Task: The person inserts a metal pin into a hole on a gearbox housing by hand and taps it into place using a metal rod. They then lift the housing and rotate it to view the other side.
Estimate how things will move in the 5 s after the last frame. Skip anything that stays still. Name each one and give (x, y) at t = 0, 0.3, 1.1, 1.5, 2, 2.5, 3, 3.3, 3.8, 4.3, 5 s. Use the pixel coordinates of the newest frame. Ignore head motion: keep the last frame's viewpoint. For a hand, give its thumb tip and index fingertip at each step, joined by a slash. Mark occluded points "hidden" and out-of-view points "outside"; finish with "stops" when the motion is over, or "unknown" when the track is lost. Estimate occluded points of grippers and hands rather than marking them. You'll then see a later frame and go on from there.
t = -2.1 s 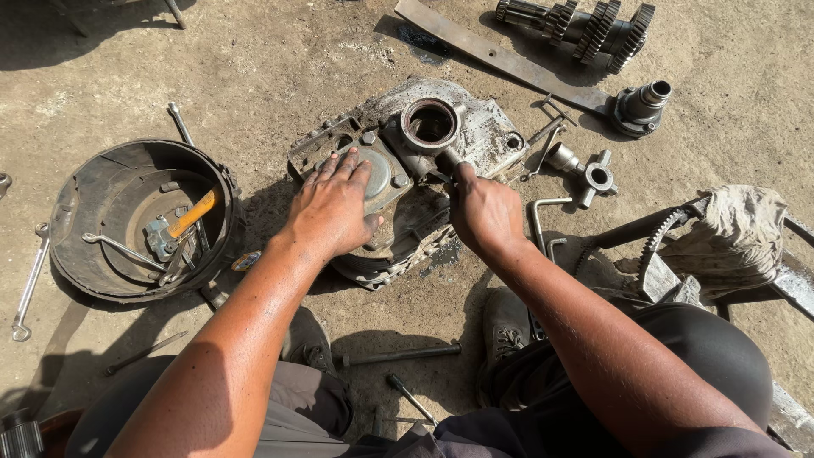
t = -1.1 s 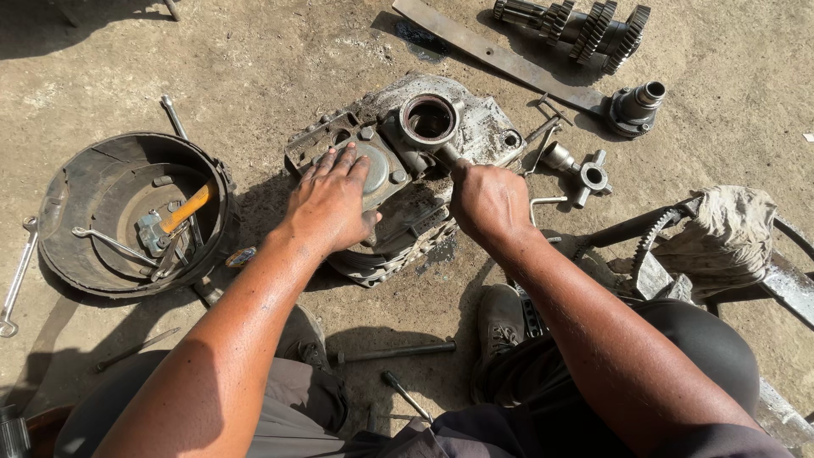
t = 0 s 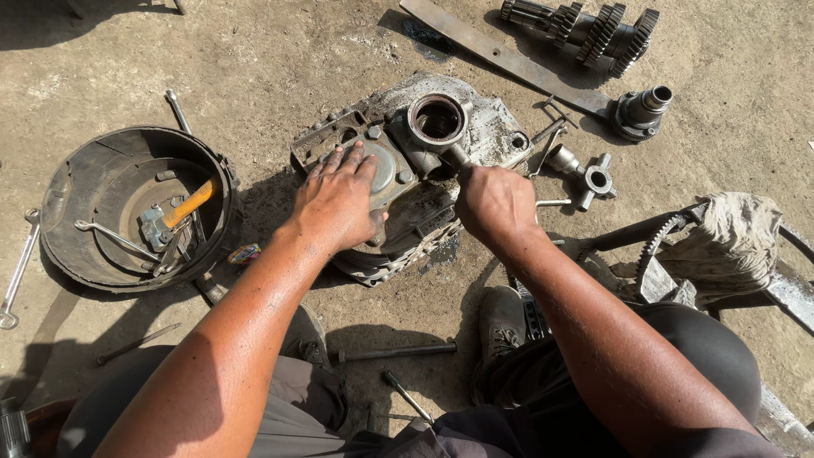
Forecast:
thin flat metal blade: (450, 165) (461, 154) (460, 167) (453, 173) (458, 163) (461, 153) hidden hidden hidden hidden (463, 178)
right hand: (469, 179)/(480, 194) (479, 187)/(491, 200) (479, 185)/(482, 203) (465, 181)/(480, 197) (475, 171)/(467, 161) (474, 156)/(467, 154) (479, 156)/(469, 154) (479, 152)/(478, 157) (485, 144)/(483, 151) (467, 177)/(460, 170) (487, 185)/(489, 178)

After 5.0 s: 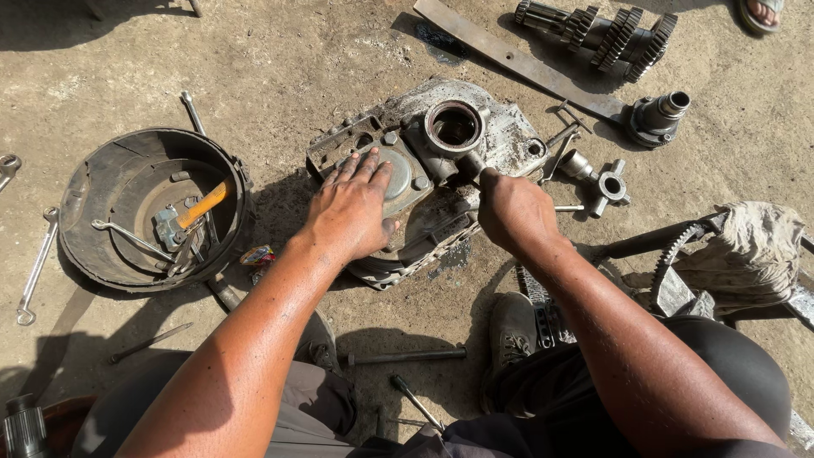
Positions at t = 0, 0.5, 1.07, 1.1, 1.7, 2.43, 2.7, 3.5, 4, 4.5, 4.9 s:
thin flat metal blade: (472, 182) (473, 171) (459, 195) (460, 193) (469, 184) (455, 207) (478, 192) (481, 190) (477, 187) (485, 170) (473, 188)
right hand: (495, 189)/(497, 182) (494, 187)/(495, 194) (479, 199)/(477, 197) (476, 198)/(479, 201) (484, 186)/(484, 191) (465, 218)/(466, 228) (490, 200)/(493, 213) (487, 203)/(488, 214) (494, 195)/(497, 208) (504, 177)/(500, 175) (484, 187)/(480, 194)

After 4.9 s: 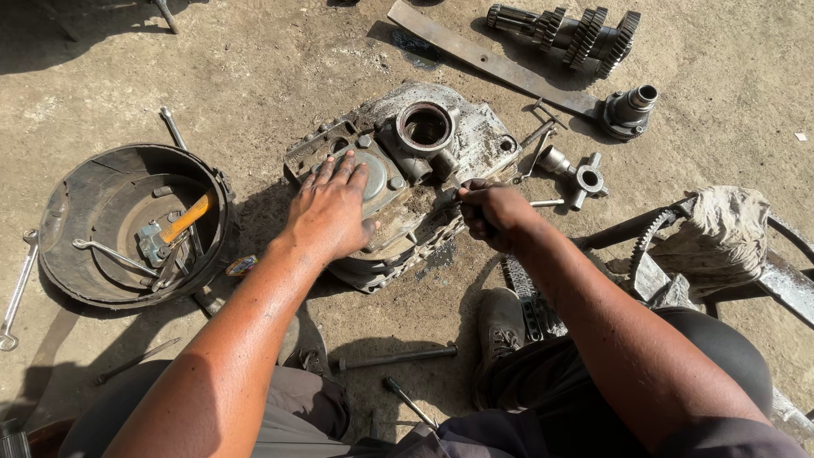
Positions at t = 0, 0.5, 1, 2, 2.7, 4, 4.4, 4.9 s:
thin flat metal blade: (453, 192) (463, 178) (474, 193) (430, 192) (436, 194) (437, 187) (435, 188) (428, 192)
right hand: (464, 190)/(460, 197) (480, 190)/(476, 187) (485, 186)/(479, 195) (443, 183)/(439, 181) (444, 182)/(439, 183) (446, 177)/(446, 173) (440, 179)/(435, 176) (441, 178)/(437, 177)

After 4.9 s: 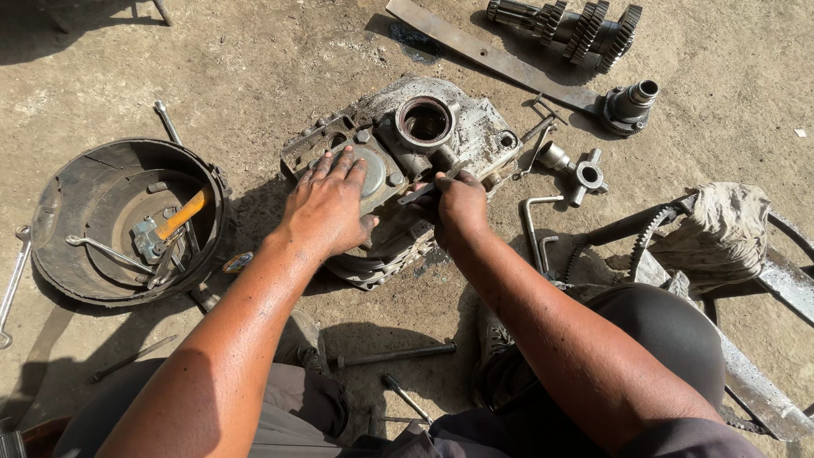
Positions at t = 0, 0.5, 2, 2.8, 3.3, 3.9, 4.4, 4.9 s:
thin flat metal blade: (427, 190) (432, 181) (443, 173) (431, 194) (479, 182) (461, 186) (440, 202) (461, 197)
right hand: (441, 176)/(437, 175) (438, 168)/(433, 167) (445, 177)/(440, 171) (436, 180)/(429, 176) (488, 196)/(489, 204) (466, 200)/(463, 211) (451, 211)/(453, 230) (464, 205)/(470, 222)

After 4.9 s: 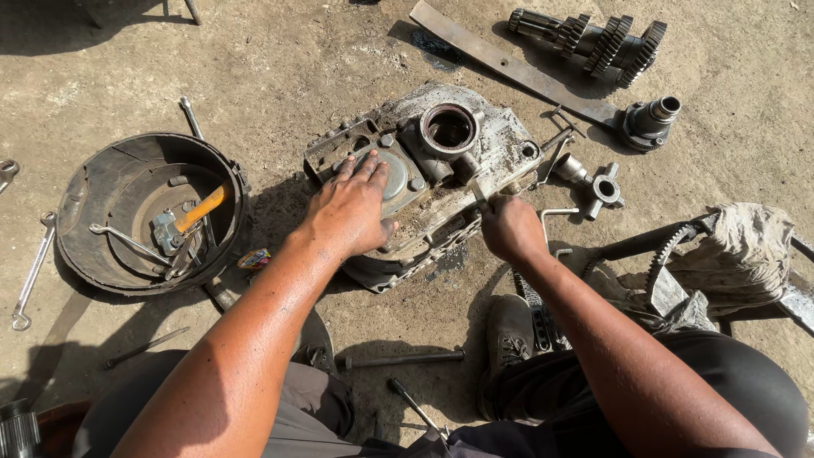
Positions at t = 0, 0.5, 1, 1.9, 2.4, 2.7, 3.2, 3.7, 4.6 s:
thin flat metal blade: (480, 196) (451, 213) (451, 198) (456, 206) (469, 198) (470, 194) (470, 191) (469, 191) (458, 186)
right hand: (483, 204)/(488, 221) (466, 217)/(474, 236) (471, 206)/(477, 224) (477, 213)/(474, 217) (473, 211)/(466, 221) (470, 203)/(465, 213) (477, 199)/(482, 221) (473, 199)/(473, 213) (461, 204)/(473, 212)

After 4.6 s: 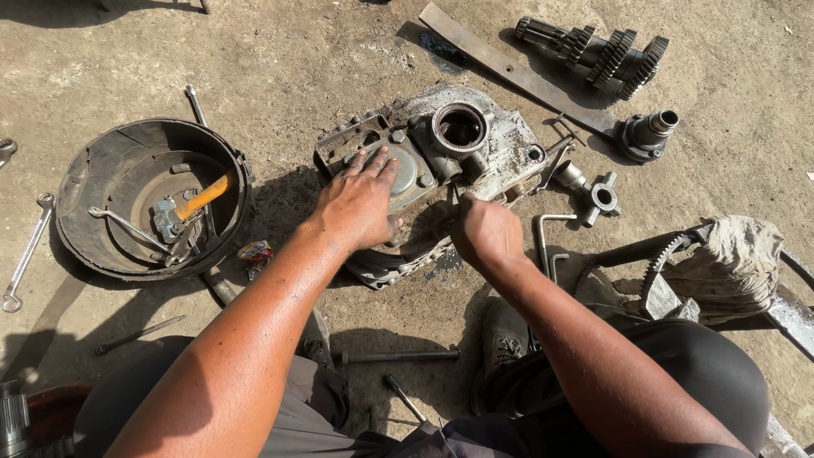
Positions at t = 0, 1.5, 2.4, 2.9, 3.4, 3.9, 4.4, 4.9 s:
thin flat metal blade: (455, 193) (415, 215) (412, 208) (427, 204) (456, 170) (463, 181) (468, 190) (460, 209)
left hand: (391, 225)/(387, 157) (377, 225)/(373, 159) stops
right hand: (457, 212)/(469, 219) (415, 227)/(423, 240) (420, 221)/(426, 232) (441, 208)/(450, 217) (467, 165)/(479, 180) (460, 182)/(461, 183) (472, 192)/(454, 194) (472, 223)/(480, 195)

